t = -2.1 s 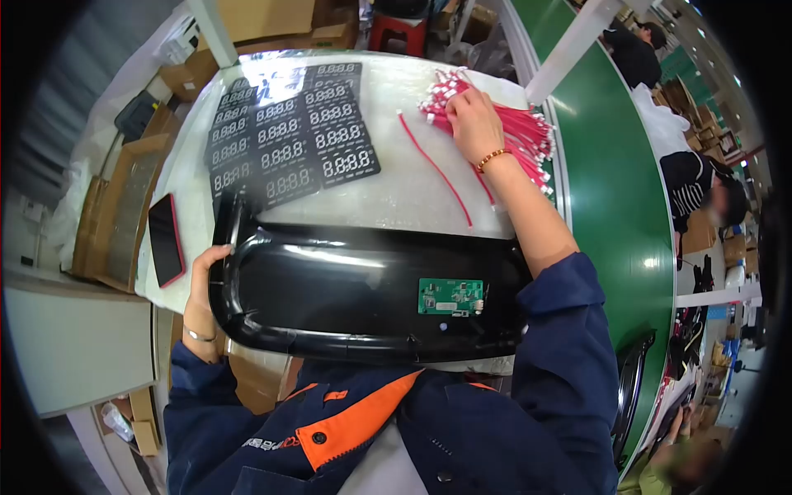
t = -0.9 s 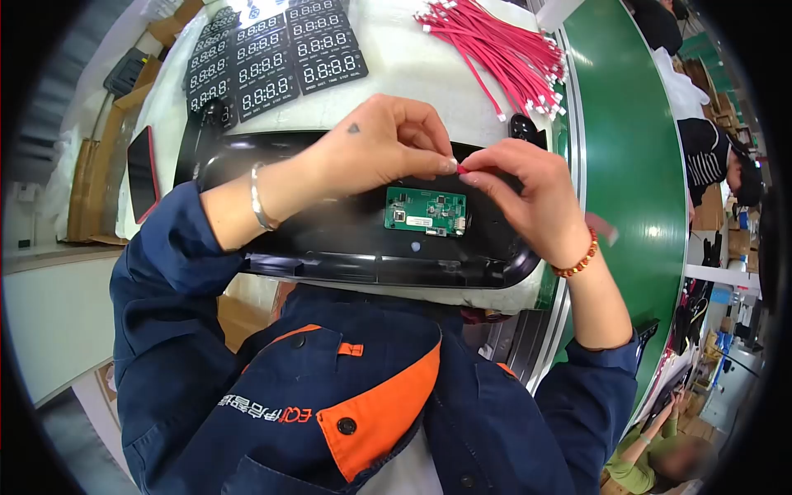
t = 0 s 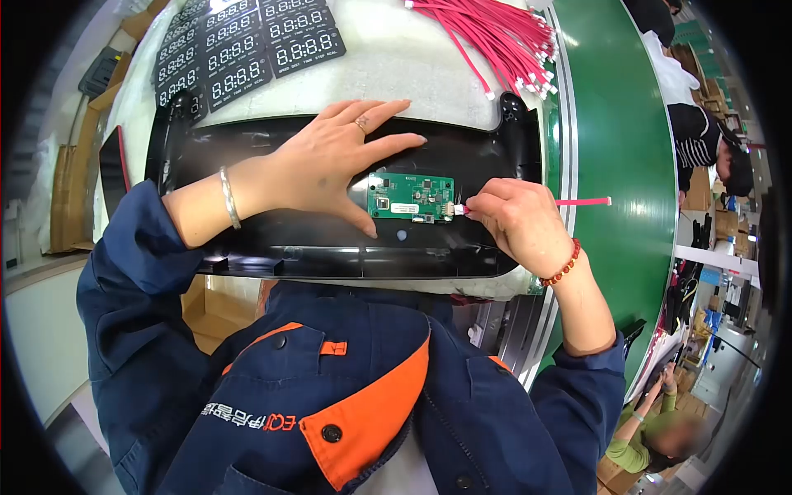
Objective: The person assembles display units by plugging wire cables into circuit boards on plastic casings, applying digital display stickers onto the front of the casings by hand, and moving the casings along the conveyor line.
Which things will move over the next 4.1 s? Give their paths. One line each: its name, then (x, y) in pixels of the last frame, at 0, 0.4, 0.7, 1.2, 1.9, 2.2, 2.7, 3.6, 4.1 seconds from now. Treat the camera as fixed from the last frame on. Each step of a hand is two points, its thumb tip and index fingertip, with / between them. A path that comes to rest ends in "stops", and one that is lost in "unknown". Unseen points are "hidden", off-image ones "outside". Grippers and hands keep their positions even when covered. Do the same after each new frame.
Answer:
black plastic casing: (346, 198) (347, 200) (346, 202) (345, 199) (394, 179) (580, 143) (585, 147) (612, 150) (626, 163)
red wire cable: (563, 203) (566, 201) (563, 203) (564, 202) (636, 222) (744, 323) (735, 330) (734, 308) (727, 293)
left hand: (372, 220)/(421, 136) (363, 230)/(416, 137) (364, 233)/(415, 139) (365, 228)/(418, 143) (231, 360)/(168, 285) (210, 322)/(134, 238) (194, 241)/(142, 162) (208, 157)/(184, 139) (219, 157)/(194, 140)
right hand: (479, 213)/(478, 207) (472, 215)/(473, 205) (471, 214)/(469, 204) (468, 219)/(465, 205) (478, 297)/(499, 288) (563, 291)/(596, 295) (563, 286)/(592, 288) (572, 284)/(606, 285) (566, 277)/(598, 275)

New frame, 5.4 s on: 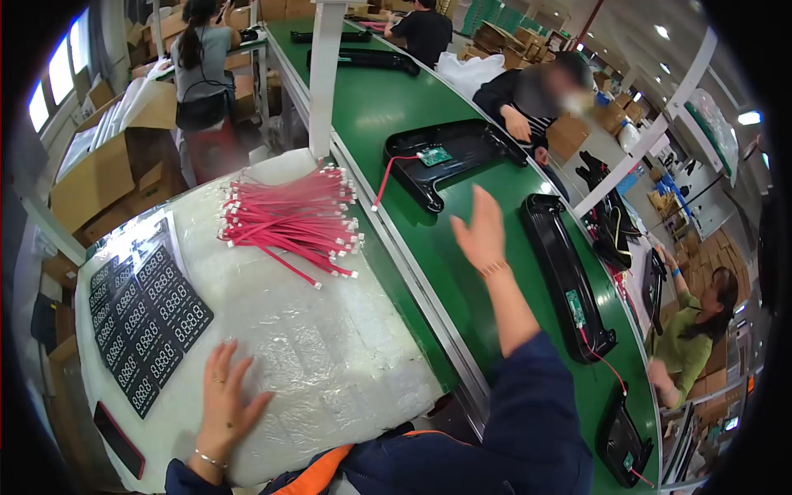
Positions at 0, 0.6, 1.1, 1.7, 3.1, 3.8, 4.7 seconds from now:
black plastic casing: (452, 155) (543, 157) (488, 332) (456, 160) hidden hidden hidden
sheet of display stickers: (148, 324) (148, 324) (148, 324) (148, 324) (159, 324) (201, 361) (147, 318)
black digital display sticker: hidden hidden hidden hidden (124, 254) (167, 322) (231, 277)
left hand: (265, 395)/(248, 362) (258, 397)/(239, 363) (151, 344)/(153, 296) (225, 400)/(206, 365) (114, 272)/(100, 230) (154, 305)/(161, 286) (164, 240)/(167, 228)
right hand: (455, 218)/(476, 188) (561, 185)/(573, 161) (673, 413)/(684, 376) (453, 206)/(454, 181) (204, 273)/(205, 268) (187, 286)/(175, 266) (264, 261)/(266, 250)

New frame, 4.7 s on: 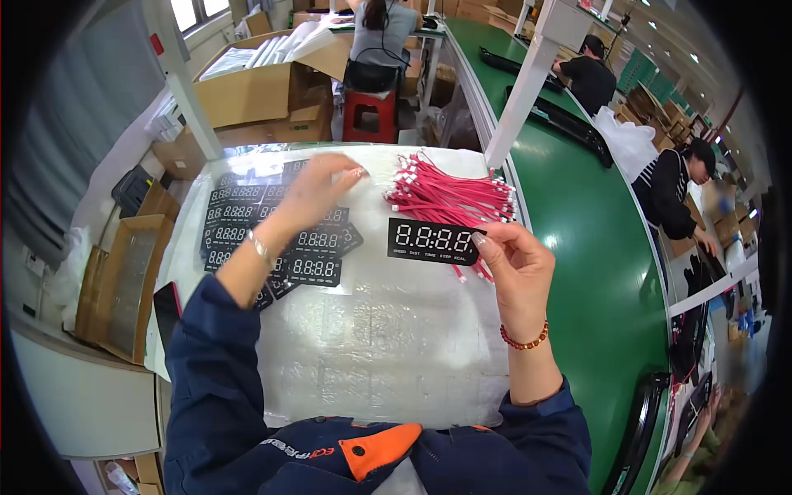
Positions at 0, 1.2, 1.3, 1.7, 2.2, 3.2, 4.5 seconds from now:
black digital display sticker: (434, 241) (575, 140) (556, 119) (528, 119) (578, 121) hidden (575, 305)
black plastic casing: (561, 124) (561, 124) (561, 124) (570, 137) (583, 155) (684, 291) (369, 347)
left hand: (349, 177)/(356, 168) (433, 362)/(441, 330) (430, 360)/(438, 329) (427, 359)/(434, 327) (430, 363)/(437, 332) (455, 255)/(456, 186) (492, 359)/(487, 326)
right hand: (474, 242)/(476, 233) (545, 150)/(566, 147) (529, 134)/(556, 125) (521, 140)/(530, 119) (566, 163)/(584, 136) unknown

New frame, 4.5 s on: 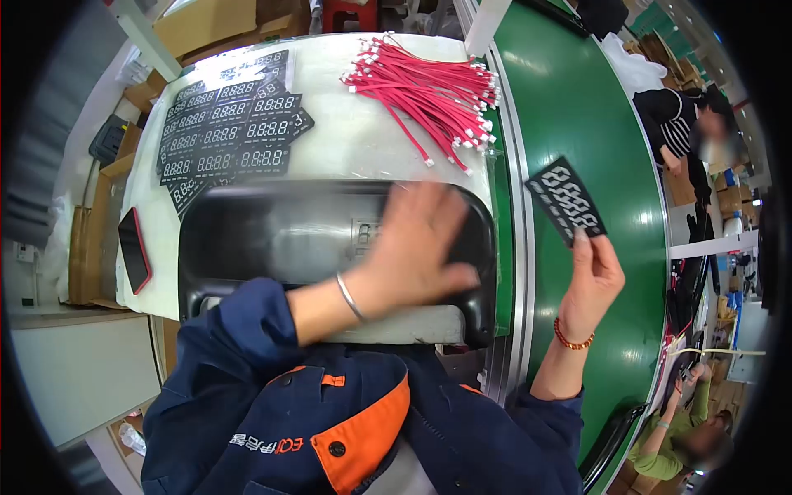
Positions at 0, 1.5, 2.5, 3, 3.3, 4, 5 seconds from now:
black digital display sticker: (567, 200) (404, 226) (395, 238) (395, 238) (395, 238) (395, 239) (389, 238)
left hand: (461, 259)/(454, 216) (356, 337)/(363, 286) (345, 296)/(326, 212) (345, 298)/(326, 211) unknown
right hand: (582, 234)/(575, 240) (436, 224)/(431, 208) (424, 227)/(418, 213) (424, 227)/(417, 214) (424, 226)/(418, 213) (423, 228)/(417, 214) (416, 225)/(413, 211)

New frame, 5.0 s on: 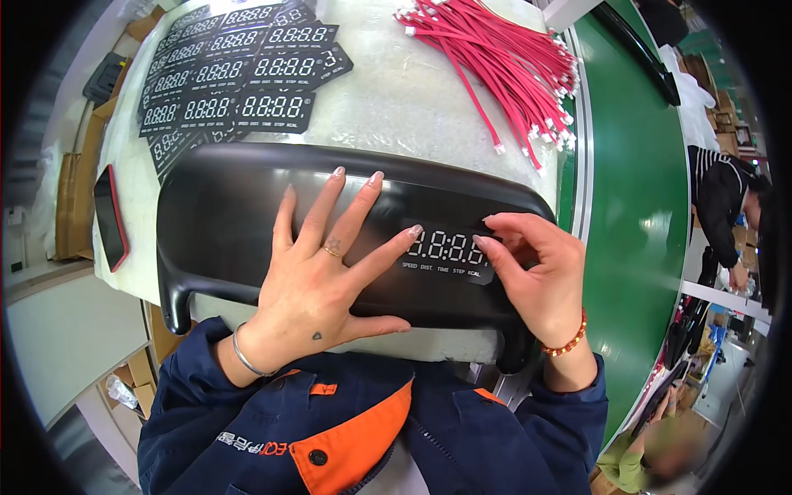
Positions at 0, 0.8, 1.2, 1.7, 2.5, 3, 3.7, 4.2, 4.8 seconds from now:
black digital display sticker: (447, 252) (448, 252) (446, 252) (501, 367) hidden hidden hidden hidden hidden
black plastic casing: (353, 238) (349, 233) (354, 241) (340, 238) (298, 294) (298, 294) (353, 260) (353, 252) (430, 251)
red wire cable: hidden hidden hidden hidden (478, 69) (459, 138) (574, 287) (572, 286) (605, 323)
left hand: (397, 324)/(409, 236) (393, 322)/(410, 237) (382, 323)/(396, 237) (99, 243)/(94, 204) (182, 277)/(145, 188) (398, 140)/(412, 130) (410, 287)/(459, 213) (405, 290)/(455, 210) unknown
right hand: (485, 241)/(486, 223) (520, 246)/(535, 221) (438, 301)/(475, 207) (655, 309)/(659, 271) (426, 30)/(429, 22) (484, 157)/(493, 133) (484, 291)/(486, 284) (475, 289)/(478, 282) (482, 383)/(502, 378)

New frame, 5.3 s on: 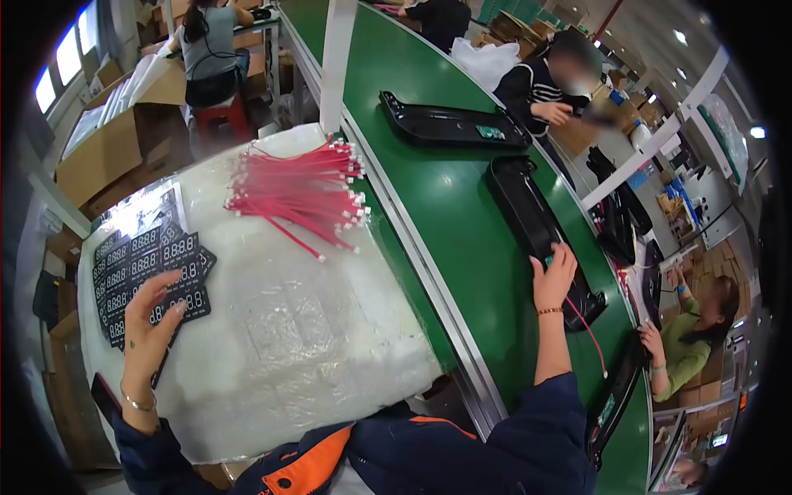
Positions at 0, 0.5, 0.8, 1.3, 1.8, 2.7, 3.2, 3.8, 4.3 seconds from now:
black plastic casing: (538, 235) (554, 249) (554, 249) (554, 249) hidden hidden hidden hidden hidden
red wire cable: (585, 328) (597, 345) (597, 345) (597, 345) hidden hidden hidden hidden hidden
black plastic casing: (455, 125) (460, 127) (435, 157) (239, 403) (246, 396) (258, 384) stops
black digital display sticker: hidden hidden hidden hidden (158, 274) (171, 246) (151, 234) (230, 331) (260, 384)
left hand: (180, 307)/(177, 278) (244, 308)/(238, 264) (326, 257)/(356, 208) (87, 423)/(83, 387) (339, 402)/(308, 354) (192, 266)/(185, 228) (189, 266)/(172, 219) (450, 424)/(450, 404) (177, 413)/(142, 388)
right hand: (539, 258)/(555, 246) (444, 149)/(442, 148) (480, 236)/(478, 228) (535, 309)/(472, 210) (345, 303)/(337, 286) (193, 243)/(197, 223) (191, 223)/(191, 219) (328, 256)/(324, 231) (318, 335)/(308, 318)

